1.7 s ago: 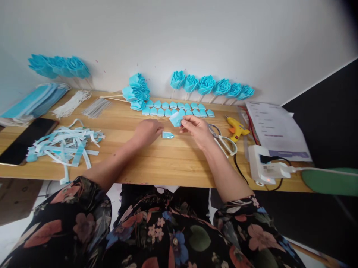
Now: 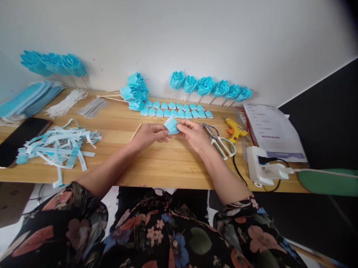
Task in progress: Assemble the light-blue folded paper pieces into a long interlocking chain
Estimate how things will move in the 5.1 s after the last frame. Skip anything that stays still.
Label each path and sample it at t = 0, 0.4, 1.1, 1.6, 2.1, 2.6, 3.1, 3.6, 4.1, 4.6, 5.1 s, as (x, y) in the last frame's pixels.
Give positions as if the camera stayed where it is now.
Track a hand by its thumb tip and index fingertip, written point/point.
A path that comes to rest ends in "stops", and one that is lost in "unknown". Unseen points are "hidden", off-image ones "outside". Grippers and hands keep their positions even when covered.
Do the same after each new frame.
light-blue folded petal: (172, 125) (183, 115) (170, 131) (171, 131) (172, 130) (171, 130) (172, 133) (171, 133) (172, 133) (173, 131) (171, 128)
left hand: (170, 132)/(170, 136) (167, 127)/(166, 130) (165, 127)/(165, 130) (165, 128)/(165, 131) (167, 126)/(166, 133) (167, 128)/(164, 132) (169, 130)/(166, 135) (168, 130)/(165, 134) (168, 129)/(165, 134) (168, 126)/(165, 135) (166, 127)/(163, 133)
right hand: (176, 125)/(175, 126) (186, 118)/(185, 119) (175, 129)/(173, 115) (175, 129)/(173, 119) (176, 128)/(175, 124) (176, 126)/(174, 124) (173, 131)/(180, 135) (174, 129)/(176, 133) (174, 128)/(177, 134) (173, 128)/(178, 134) (178, 122)/(175, 131)

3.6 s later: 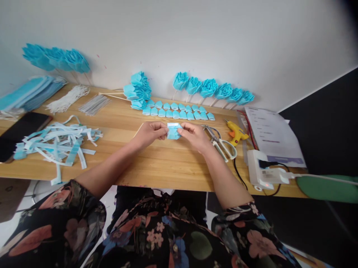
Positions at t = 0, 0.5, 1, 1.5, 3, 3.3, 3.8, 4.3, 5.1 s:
right hand: (177, 130)/(179, 134) (177, 129)/(179, 135) (176, 129)/(180, 135) (181, 123)/(178, 131) (183, 122)/(179, 129) (178, 126)/(179, 130) (177, 127)/(178, 131) (177, 130)/(178, 133) (177, 130)/(173, 126)

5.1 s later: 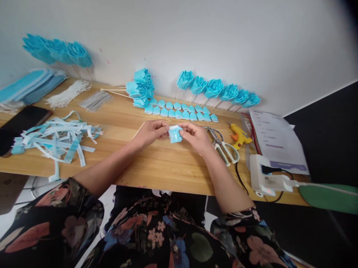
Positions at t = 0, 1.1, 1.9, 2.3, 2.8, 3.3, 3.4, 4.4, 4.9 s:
light-blue folded petal: (175, 135) (171, 141) stops
wooden skewer: hidden (126, 136) (105, 129) stops
wooden skewer: hidden (129, 138) (110, 134) stops
white-handled scissors: (223, 148) (220, 147) (223, 153) (227, 156) (231, 156) (231, 156) (230, 156) (227, 156) (228, 160)
thin white tape roll: hidden (206, 135) (206, 135) (215, 139) (226, 113) (232, 119) (229, 121) (185, 131) (183, 139)
left hand: (170, 127)/(168, 130) (129, 136)/(133, 135) (163, 148)/(168, 141) (209, 143)/(207, 142) (220, 115)/(219, 116) (227, 123)/(225, 124) (226, 124)/(221, 126) (178, 132)/(174, 138) (173, 138)/(169, 147)
right hand: (179, 131)/(175, 126) (213, 142)/(208, 137) (211, 165)/(214, 156) (214, 165)/(214, 159) (216, 170)/(215, 163) (216, 170)/(216, 163) (216, 170)/(216, 163) (215, 170)/(216, 164) (223, 170)/(228, 159)

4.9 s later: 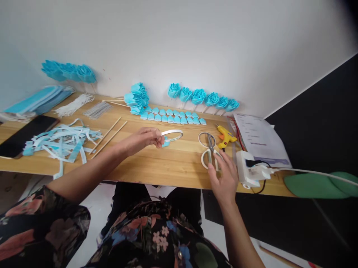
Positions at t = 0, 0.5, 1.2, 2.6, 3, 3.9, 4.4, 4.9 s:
white-handled scissors: (211, 152) (211, 152) (207, 150) (187, 167) (188, 167) (193, 166) (223, 159) (213, 159)
thin white tape roll: (172, 136) (172, 157) (169, 139) (179, 134) (181, 139) (184, 143) (204, 138) (205, 140)
short white tape piece: hidden hidden hidden hidden hidden (172, 150) (215, 139) (205, 141)
left hand: (162, 134)/(160, 142) (167, 156)/(160, 160) (160, 142)/(158, 148) (165, 138)/(174, 143) (171, 150)/(175, 152) (178, 142)/(174, 148) (207, 132)/(205, 137) (203, 144)/(198, 145)
right hand: (209, 163)/(213, 152) (178, 158)/(172, 159) (205, 147)/(201, 141) (194, 183)/(176, 167) (195, 176)/(176, 165) (191, 174)/(179, 169) (221, 162)/(213, 156) (210, 159)/(209, 154)

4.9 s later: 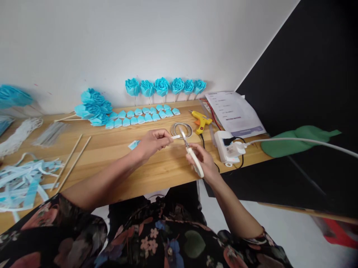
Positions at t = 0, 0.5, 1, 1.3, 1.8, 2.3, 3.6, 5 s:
light-blue folded petal: (110, 125) (110, 125) (108, 126) (107, 126) (106, 127) (130, 137) (136, 129) (140, 127)
white-handled scissors: (190, 151) (183, 148) stops
thin white tape roll: (179, 133) (168, 143) (167, 146) (168, 144) (176, 128) stops
short white tape piece: (176, 137) (160, 142) (165, 144) (158, 137) (145, 126) (130, 112) (140, 112) (145, 111)
left hand: (174, 141)/(170, 143) (160, 146)/(156, 150) (113, 128)/(115, 136) (109, 129)/(108, 132) (103, 131)/(104, 133) (117, 137)/(123, 143) (136, 137)/(136, 140) (97, 132)/(101, 134)
right hand: (186, 153)/(187, 146) (176, 143)/(175, 139) (168, 143)/(169, 145) (166, 155)/(159, 150) (172, 131)/(167, 118) (133, 135)/(132, 115) (141, 132)/(141, 115) (144, 130)/(145, 113)

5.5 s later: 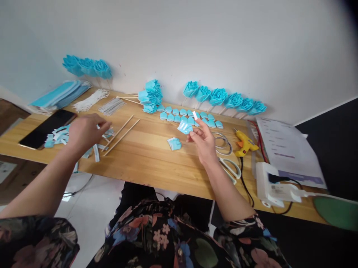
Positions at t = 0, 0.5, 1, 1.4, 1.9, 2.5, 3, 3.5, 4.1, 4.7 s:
light-blue folded petal: (185, 127) (182, 131) (181, 137) (183, 134) (182, 133) (181, 133) (180, 133) (181, 133) (184, 132) (180, 136)
short white tape piece: (195, 115) (190, 117) (188, 118) (191, 116) (190, 117) (188, 119) (187, 120) (188, 120) (193, 117) (187, 119)
left hand: (111, 122)/(106, 127) (179, 130)/(179, 134) (180, 133)/(178, 137) (180, 131)/(179, 133) (182, 134)/(180, 134) (179, 135)/(177, 137) (179, 137)/(177, 137) (176, 137)/(178, 137) (129, 123)/(129, 126) (171, 132)/(171, 131)
right hand: (189, 132)/(193, 117) (187, 134)/(190, 119) (187, 134)/(187, 122) (186, 134)/(190, 120) (185, 135)/(188, 121) (184, 136)/(187, 122) (184, 136)/(186, 122) (185, 135)/(186, 122) (190, 131)/(192, 119) (184, 134)/(186, 122)

